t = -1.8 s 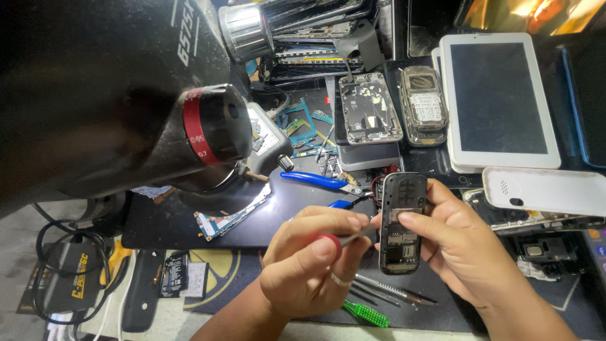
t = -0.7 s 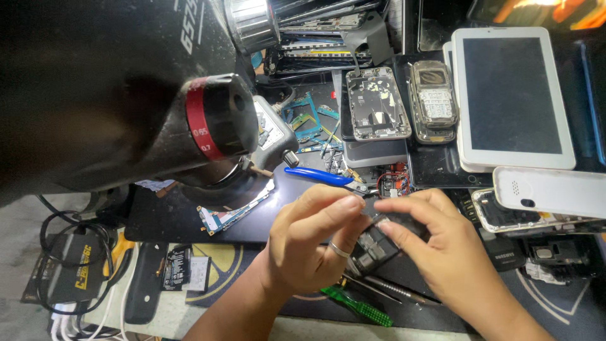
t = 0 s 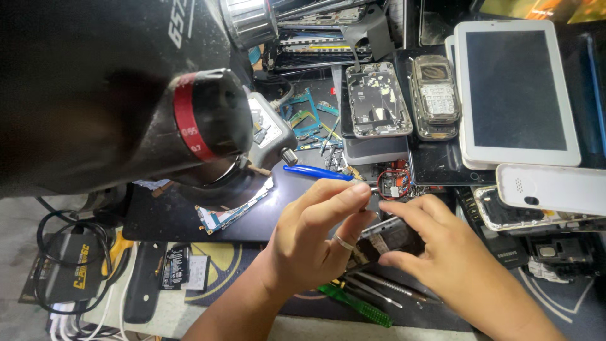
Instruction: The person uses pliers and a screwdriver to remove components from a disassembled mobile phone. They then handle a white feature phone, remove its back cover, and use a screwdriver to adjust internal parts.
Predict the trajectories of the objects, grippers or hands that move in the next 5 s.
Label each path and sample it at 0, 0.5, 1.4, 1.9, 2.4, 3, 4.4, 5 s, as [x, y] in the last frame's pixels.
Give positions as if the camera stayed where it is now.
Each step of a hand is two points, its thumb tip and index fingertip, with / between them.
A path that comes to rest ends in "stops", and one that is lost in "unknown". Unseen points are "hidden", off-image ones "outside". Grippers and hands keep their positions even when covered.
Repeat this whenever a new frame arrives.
black feature phone without back cover: [381, 240] [370, 232] [377, 233] [369, 228] [370, 227] [373, 229] stops
small screwdriver with red cap: [364, 203] [359, 194] [382, 191] [368, 187] [372, 184] [374, 182] [371, 194] [374, 197]
blue-handled cutting pliers: [336, 178] [336, 178] [335, 180] [321, 166] stops
left hand: [370, 213]/[360, 186] [367, 205]/[351, 179] [369, 202]/[385, 168] [359, 201]/[370, 165] [368, 198]/[372, 170] [369, 197]/[372, 164] [379, 213]/[373, 178] [375, 210]/[376, 179]
right hand: [385, 259]/[384, 205] [384, 254]/[387, 214] [384, 253]/[388, 210] [370, 251]/[380, 206] [372, 251]/[379, 205] [375, 252]/[381, 207] [376, 254]/[379, 213] [378, 256]/[382, 209]

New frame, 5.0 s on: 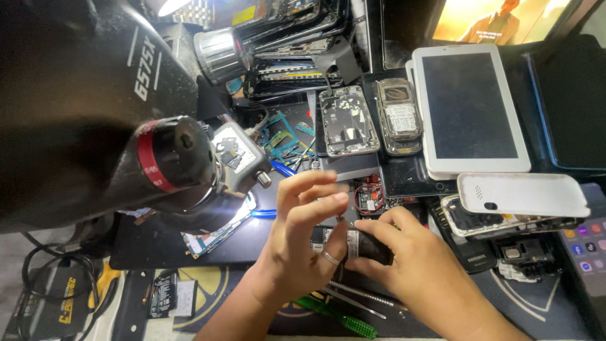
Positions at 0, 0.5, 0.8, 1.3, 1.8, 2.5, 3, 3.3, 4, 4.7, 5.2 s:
small screwdriver with red cap: [339, 212] [337, 207] [336, 209] [336, 205] [332, 208] [328, 208] [324, 208] [325, 209] stops
left hand: [343, 225]/[336, 197] [355, 230]/[343, 199] [349, 224]/[333, 191] [347, 217]/[337, 191] [336, 222]/[335, 194] [341, 214]/[322, 193] [336, 213]/[316, 192] [338, 212]/[319, 191] [338, 219]/[329, 193] [341, 221]/[324, 191] [333, 225]/[323, 196]

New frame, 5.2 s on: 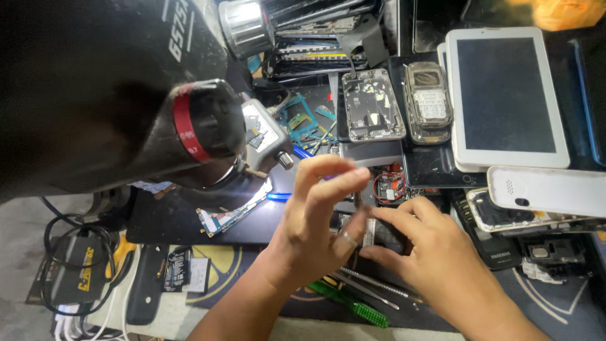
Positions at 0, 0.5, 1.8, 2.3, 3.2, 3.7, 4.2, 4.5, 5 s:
small screwdriver with red cap: [358, 195] [357, 196] hidden [360, 214] [367, 203] [361, 188] [361, 184] [357, 186] [363, 194]
left hand: [360, 210]/[357, 177] [367, 202]/[351, 173] [361, 221]/[365, 210] [371, 223]/[358, 208] [369, 214]/[366, 186] [376, 204]/[370, 179] [365, 203]/[360, 178] [365, 205]/[366, 177] [371, 204]/[367, 177]

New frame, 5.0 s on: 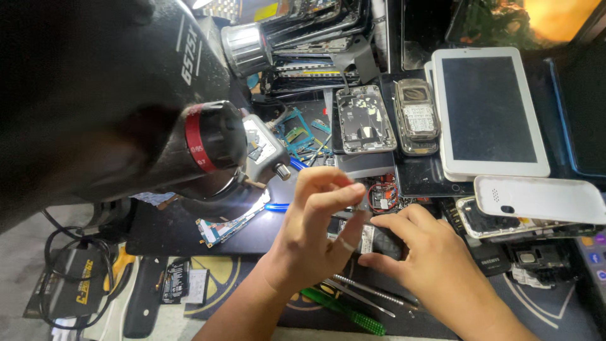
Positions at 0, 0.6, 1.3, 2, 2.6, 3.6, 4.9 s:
black feature phone without back cover: [364, 239] [363, 239] [362, 240] [361, 238] [373, 234] [376, 238] [369, 235]
small screwdriver with red cap: [352, 205] [351, 204] [347, 197] [344, 198] [357, 236] hidden [360, 232]
left hand: [361, 214]/[354, 189] [359, 219]/[357, 191] [366, 215]/[362, 187] [358, 207]/[332, 178] [366, 241]/[358, 218] [366, 243]/[370, 223] [365, 248]/[360, 222]
right hand: [360, 262]/[371, 219] [362, 262]/[372, 219] [365, 261]/[372, 222] [363, 260]/[374, 222] [378, 258]/[381, 212] stops

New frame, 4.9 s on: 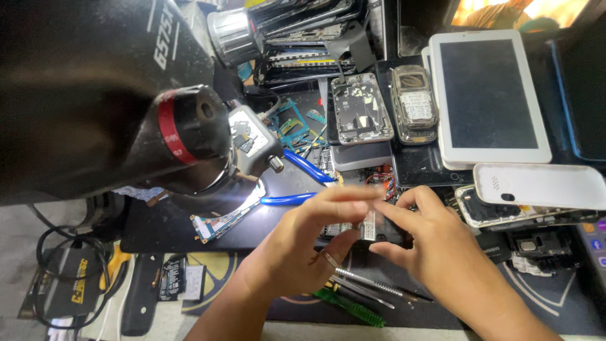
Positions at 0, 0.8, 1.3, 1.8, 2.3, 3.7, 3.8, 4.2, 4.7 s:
black feature phone without back cover: [366, 225] [368, 226] [368, 229] [365, 228] [368, 219] [346, 227] stops
left hand: [362, 239]/[356, 212] [361, 237]/[363, 214] [363, 241]/[367, 213] [364, 238]/[365, 208] [363, 222]/[353, 197] [364, 230]/[361, 196] [360, 233]/[357, 199] [354, 229]/[353, 199] [362, 234]/[357, 200]
right hand: [375, 249]/[376, 199] [377, 249]/[378, 200] [379, 246]/[374, 200] [373, 245]/[373, 197] [370, 246]/[372, 208] [371, 241]/[363, 223] [370, 240]/[365, 223] [371, 238]/[366, 221] [374, 236]/[366, 219]

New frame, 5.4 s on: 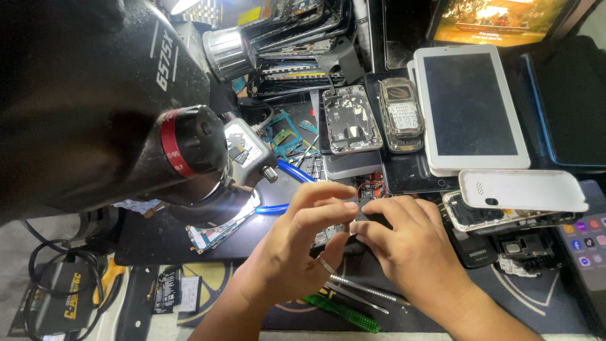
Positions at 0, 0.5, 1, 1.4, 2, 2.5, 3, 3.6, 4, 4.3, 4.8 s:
black feature phone without back cover: [342, 232] [338, 233] [330, 230] [330, 230] [324, 234] [345, 240] [345, 242] [346, 242] [351, 241] [351, 239] [356, 241]
small screwdriver with red cap: [345, 221] [336, 213] [330, 216] [311, 216] [309, 218] [314, 196] [315, 204] [323, 206] [322, 197] [322, 198] [332, 200]
left hand: [344, 239]/[347, 210] [346, 227]/[332, 191] [340, 231]/[316, 200] [325, 228]/[297, 200] [317, 228]/[302, 201] [322, 203]/[302, 181] [314, 209]/[290, 194] [326, 212]/[306, 199] [325, 210]/[308, 190] [323, 205]/[313, 184] [331, 210]/[329, 187]
right hand: [363, 242]/[358, 227] [362, 242]/[358, 226] [357, 242]/[359, 229] [401, 210]/[399, 197] [345, 257]/[339, 223] [357, 265]/[351, 230] [362, 268]/[350, 233] [360, 270]/[351, 236] stops

